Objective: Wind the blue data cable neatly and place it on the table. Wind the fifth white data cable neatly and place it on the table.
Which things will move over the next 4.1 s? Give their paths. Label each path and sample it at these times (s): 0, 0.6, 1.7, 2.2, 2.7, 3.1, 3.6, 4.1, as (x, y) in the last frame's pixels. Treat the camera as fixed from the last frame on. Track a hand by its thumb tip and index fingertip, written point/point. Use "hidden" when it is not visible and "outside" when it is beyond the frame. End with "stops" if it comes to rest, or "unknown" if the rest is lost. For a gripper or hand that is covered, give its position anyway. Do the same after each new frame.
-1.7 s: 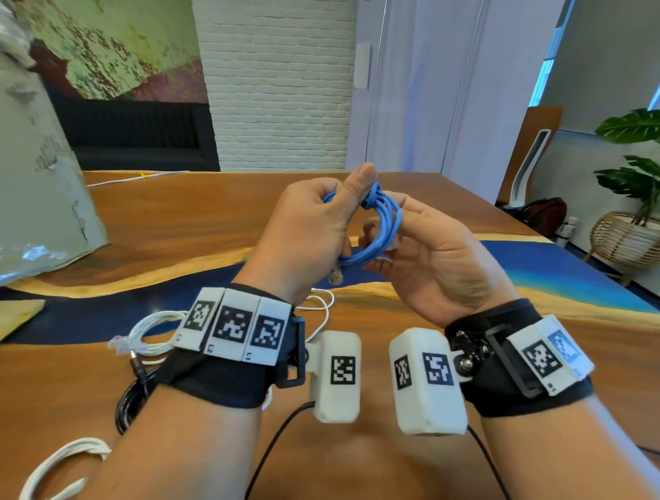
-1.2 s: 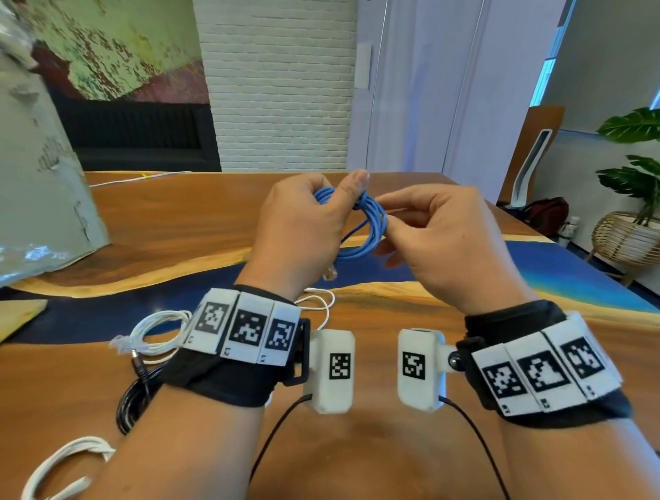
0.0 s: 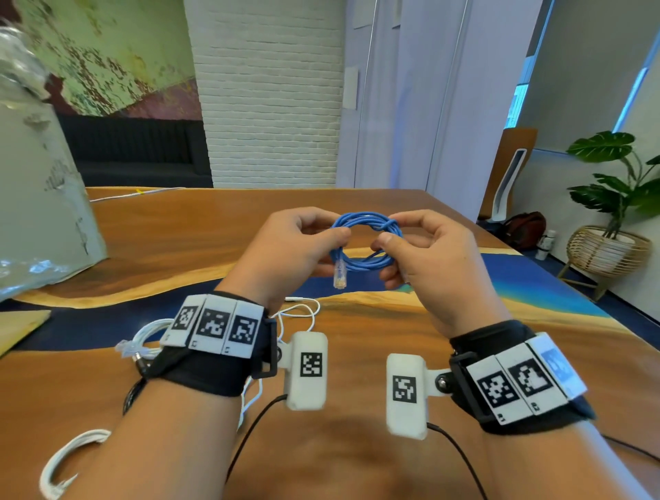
blue data cable: (365, 241) (245, 289) (200, 372) (212, 371) (234, 377) stops
white data cable: (297, 312) (297, 312) (297, 312) (297, 312) (260, 368) (289, 395) (372, 363) (376, 269)
left hand: (347, 232)/(351, 230) (250, 256)/(254, 257) (220, 328)/(221, 335) (214, 334)/(231, 345) (274, 310)/(253, 323) (286, 330)/(289, 335) (344, 217)/(353, 207) (373, 206)/(377, 257)
right hand: (382, 234)/(386, 222) (368, 331)/(358, 291) outside unknown

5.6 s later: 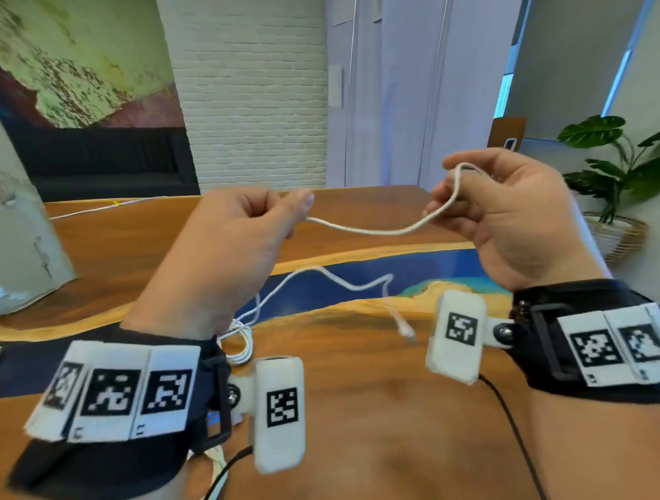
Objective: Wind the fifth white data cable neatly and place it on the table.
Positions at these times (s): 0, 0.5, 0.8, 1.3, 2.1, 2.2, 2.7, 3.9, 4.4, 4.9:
white data cable: (371, 232) (387, 275) (366, 291) (331, 308) (318, 198) (317, 193) (301, 209) (321, 193) (297, 195) (297, 204)
left hand: (309, 186)/(279, 242) (342, 194)/(305, 271) (366, 183)/(350, 271) (329, 221)/(345, 254) (281, 175)/(300, 221) (280, 182)/(301, 215) (253, 178)/(290, 153) (294, 189)/(328, 210) (289, 205)/(316, 195) (285, 224)/(321, 198)
right hand: (451, 174)/(448, 164) (430, 185)/(386, 172) (423, 176)/(391, 166) (329, 261)/(300, 276) (359, 203)/(344, 219) (360, 201)/(345, 215) (340, 234)/(322, 242) (351, 206)/(335, 205) (292, 286)/(323, 311) (301, 267)/(309, 276)

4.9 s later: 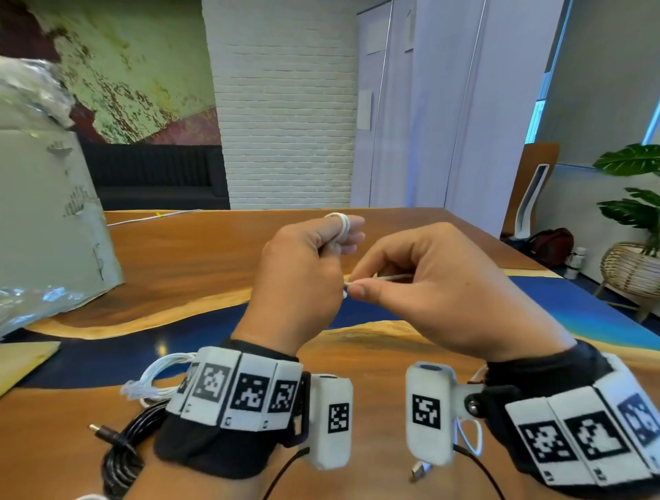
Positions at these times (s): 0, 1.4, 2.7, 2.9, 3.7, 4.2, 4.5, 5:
white data cable: (341, 229) (401, 278) (367, 295) (367, 288) (363, 269) (359, 260) (366, 269) (370, 257)
left hand: (329, 246)/(363, 224) (376, 252)/(372, 301) (376, 263)/(376, 312) (378, 261)/(376, 309) (360, 233)/(345, 267) (351, 241)/(352, 272) (356, 229)/(366, 270) (361, 215)/(379, 256)
right hand: (347, 288)/(354, 297) (365, 292)/(377, 298) (373, 286)/(380, 307) (377, 275)/(373, 296) (380, 237)/(353, 237) (360, 256)/(355, 252) (363, 268)/(359, 244) (374, 265)/(369, 245)

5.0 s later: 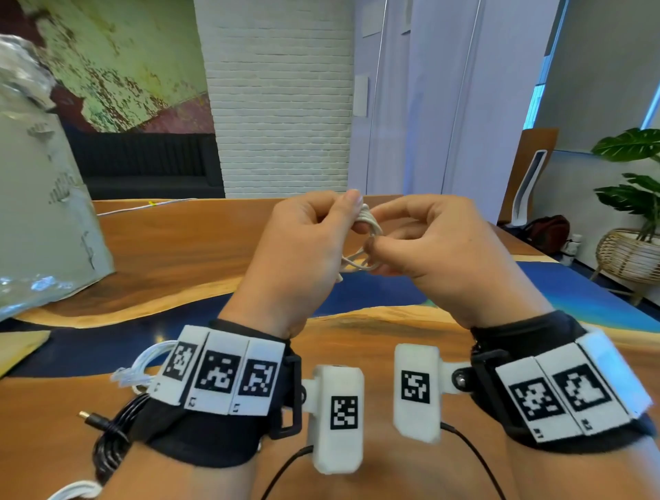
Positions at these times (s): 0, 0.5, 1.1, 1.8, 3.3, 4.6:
white data cable: (363, 237) (356, 238) (327, 223) (330, 218) (349, 202) (354, 220)
left hand: (354, 193)/(373, 236) (341, 198)/(358, 237) (298, 171)/(320, 203) (305, 175)/(329, 206) (325, 193)/(339, 175) (341, 209)/(345, 190)
right hand: (368, 246)/(363, 226) (378, 226)/(362, 212) (356, 222)/(344, 214) (341, 230)/(339, 210) (374, 217)/(394, 192) (370, 220)/(357, 189)

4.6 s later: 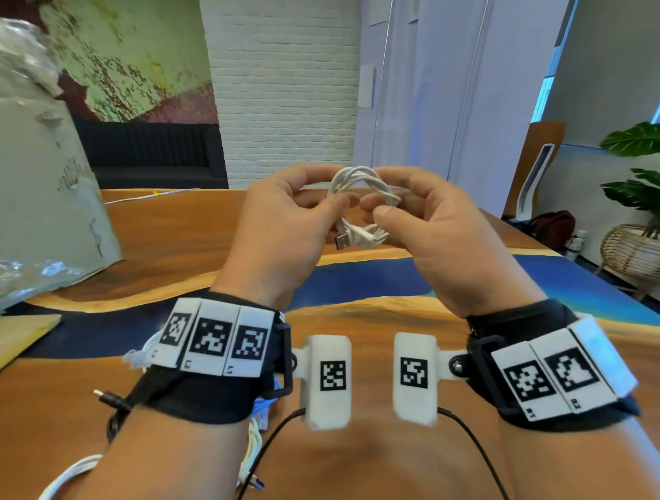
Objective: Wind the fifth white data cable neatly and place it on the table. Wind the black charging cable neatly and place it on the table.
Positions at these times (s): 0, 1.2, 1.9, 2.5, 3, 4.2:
white data cable: (363, 206) (308, 343) stops
black charging cable with white adapter: hidden outside outside (473, 304) (428, 244) (361, 257)
left hand: (350, 196)/(354, 177) (320, 207)/(325, 223) (554, 404)/(545, 410) (430, 267)/(424, 266) (363, 242)/(341, 214) (295, 177)/(328, 170)
right hand: (378, 208)/(365, 177) (335, 334)/(340, 337) outside (462, 257)/(453, 265) (433, 246)/(420, 262) (382, 247)/(382, 263)

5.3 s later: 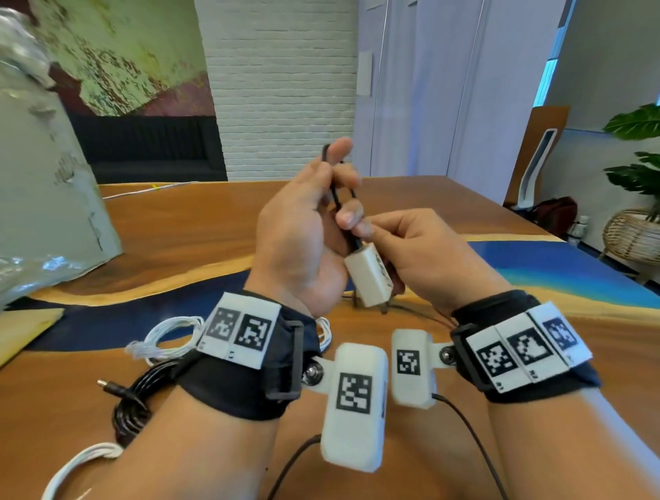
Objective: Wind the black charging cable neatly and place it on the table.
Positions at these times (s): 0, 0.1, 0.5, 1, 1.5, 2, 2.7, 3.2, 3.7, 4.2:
blue data cable: (261, 397) (261, 397) (261, 397) (261, 397) (261, 397) (261, 397) (261, 397) (261, 397) (343, 437) (507, 455)
black charging cable with white adapter: (356, 247) (334, 238) (302, 221) (351, 254) (376, 223) (320, 237) (340, 246) (323, 239) (368, 241) (348, 248)
left hand: (325, 166)/(354, 144) (304, 167)/(326, 142) (246, 150)/(265, 121) (349, 223)/(377, 226) (353, 213)/(379, 242) (281, 162)/(307, 154) (356, 207)/(364, 250) (310, 164)/(340, 156) (369, 230)/(384, 254) (356, 201)/(353, 240)
right hand: (362, 225)/(346, 242) (350, 243)/(334, 266) (343, 247)/(312, 249) (381, 213)/(379, 229) (436, 178)/(414, 167) (335, 240)/(319, 256) (395, 204)/(394, 210) (340, 243)/(335, 272) (393, 223)/(383, 234) (401, 205)/(385, 205)

